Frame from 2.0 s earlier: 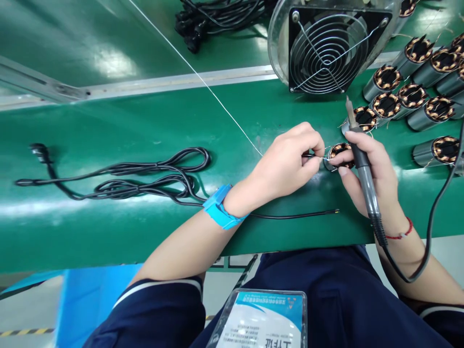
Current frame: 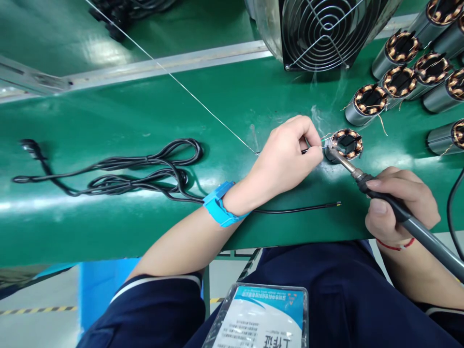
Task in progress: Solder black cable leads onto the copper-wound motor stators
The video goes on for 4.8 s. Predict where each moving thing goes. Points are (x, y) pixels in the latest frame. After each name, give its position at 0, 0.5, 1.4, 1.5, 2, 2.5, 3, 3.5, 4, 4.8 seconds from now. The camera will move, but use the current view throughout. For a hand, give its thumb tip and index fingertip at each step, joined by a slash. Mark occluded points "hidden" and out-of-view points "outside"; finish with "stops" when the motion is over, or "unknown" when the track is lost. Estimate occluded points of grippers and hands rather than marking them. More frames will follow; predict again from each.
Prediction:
soldering iron: (395, 206) (381, 177) (350, 154) (351, 155) (359, 153) (360, 154) (389, 124) (364, 148) (355, 148) (353, 153)
copper-wound motor stator: (344, 146) (344, 146) (336, 149) (335, 155) (337, 157) (333, 158) (272, 101) (275, 95) stops
copper-wound motor stator: (366, 103) (366, 103) (366, 103) (366, 103) (366, 103) (366, 103) (365, 105) (342, 143) (334, 150) (332, 155)
black power cable: (151, 160) (149, 160) (140, 159) (140, 159) (147, 158) (144, 157) (136, 158) stops
thin solder wire: (194, 97) (190, 93) (159, 61) (149, 65) (163, 56) (159, 46) (100, 53) (158, 39) (129, 22) outside
left hand: (313, 149)/(313, 152) (313, 150)/(313, 151) (315, 145)/(311, 151) (315, 143)/(312, 147) (321, 152)/(314, 155) (329, 150)/(326, 162) (221, 46)/(242, 54) (312, 121)/(313, 127) (321, 139)/(316, 150) (319, 154)/(314, 163)
right hand: (364, 201)/(363, 183) (353, 183)/(384, 140) (330, 155)/(323, 126) (327, 162)/(325, 125) (331, 163)/(334, 120) (335, 147)/(333, 121) (365, 128)/(381, 88) (342, 154)/(339, 133) (332, 165)/(331, 130) (326, 169)/(329, 136)

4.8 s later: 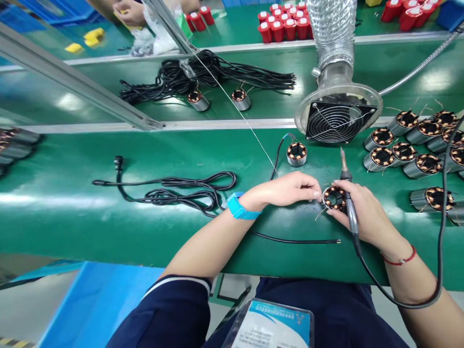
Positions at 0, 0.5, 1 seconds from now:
soldering iron: (349, 200) (356, 192) (351, 194)
copper-wound motor stator: (334, 199) (341, 192) (338, 194)
thin solder wire: (243, 117) (248, 127) (242, 116)
left hand: (323, 198)/(319, 204) (331, 203)/(325, 210) (354, 198)/(333, 212)
right hand: (329, 209)/(332, 185) (335, 199)/(342, 175) (335, 205)/(334, 181)

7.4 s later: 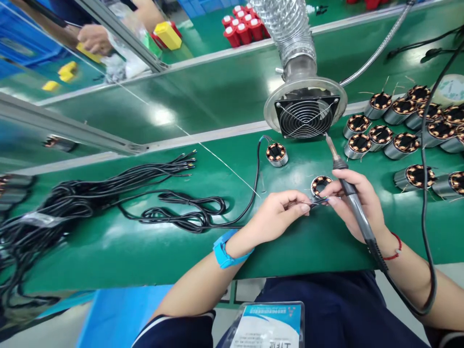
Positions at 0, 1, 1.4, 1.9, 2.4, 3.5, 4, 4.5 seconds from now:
soldering iron: (353, 198) (340, 201) (342, 186) (349, 196) (345, 215) (341, 205) (332, 194) (327, 192)
black power cable: (178, 218) (171, 220) (171, 220) (173, 216) (175, 215) (176, 215) (174, 216) (167, 220)
thin solder wire: (207, 149) (196, 153) (200, 145) (196, 145) (204, 149) (207, 152) (203, 150) (207, 152)
left hand: (310, 207)/(310, 210) (315, 210)/(314, 220) (297, 187)/(298, 190) (297, 185)/(297, 191) (296, 186)/(297, 191) (296, 184)/(295, 190) (296, 183)/(296, 190) (296, 190)/(295, 195)
right hand: (329, 200)/(332, 175) (319, 210)/(321, 185) (325, 191)/(329, 165) (335, 201)/(336, 177) (331, 216)/(324, 203) (326, 207)/(325, 186) (317, 199)/(316, 175) (308, 197)/(312, 170)

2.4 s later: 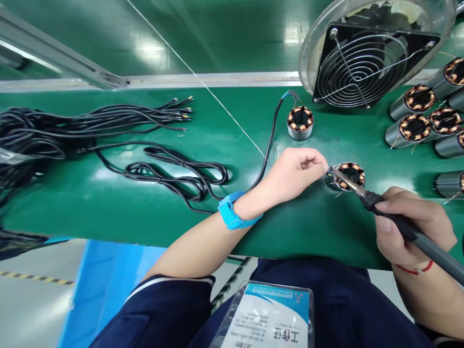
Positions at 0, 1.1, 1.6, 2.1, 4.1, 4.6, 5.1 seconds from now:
soldering iron: (402, 225) (395, 209) (385, 194) (375, 187) hidden hidden hidden
black power cable: (167, 179) (168, 179) (164, 180) (155, 183) (166, 183) stops
thin solder wire: (210, 92) (214, 97) (209, 94) (214, 97) (216, 108) stops
left hand: (323, 170)/(323, 176) (325, 167)/(322, 175) (325, 167)/(323, 175) (326, 176)/(325, 182) (319, 178)/(321, 181) stops
right hand: (370, 218)/(377, 204) (362, 204)/(381, 181) (353, 193)/(374, 163) (338, 187)/(364, 155) unknown

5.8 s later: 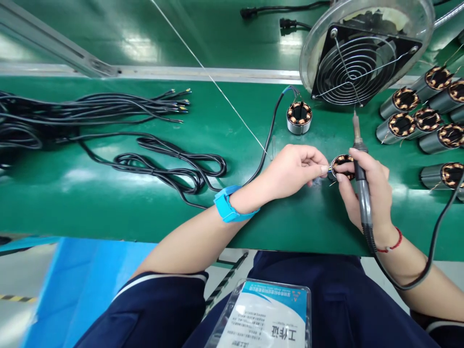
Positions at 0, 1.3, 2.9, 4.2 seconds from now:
soldering iron: (362, 179) (370, 180) (407, 207) (361, 181)
black power cable: (162, 170) (160, 173) (172, 173) (152, 173)
thin solder wire: (219, 89) (228, 89) (240, 100) (211, 87)
right hand: (338, 176)/(347, 150) (342, 175)/(349, 147) (385, 200)/(380, 184) (337, 179)/(341, 152)

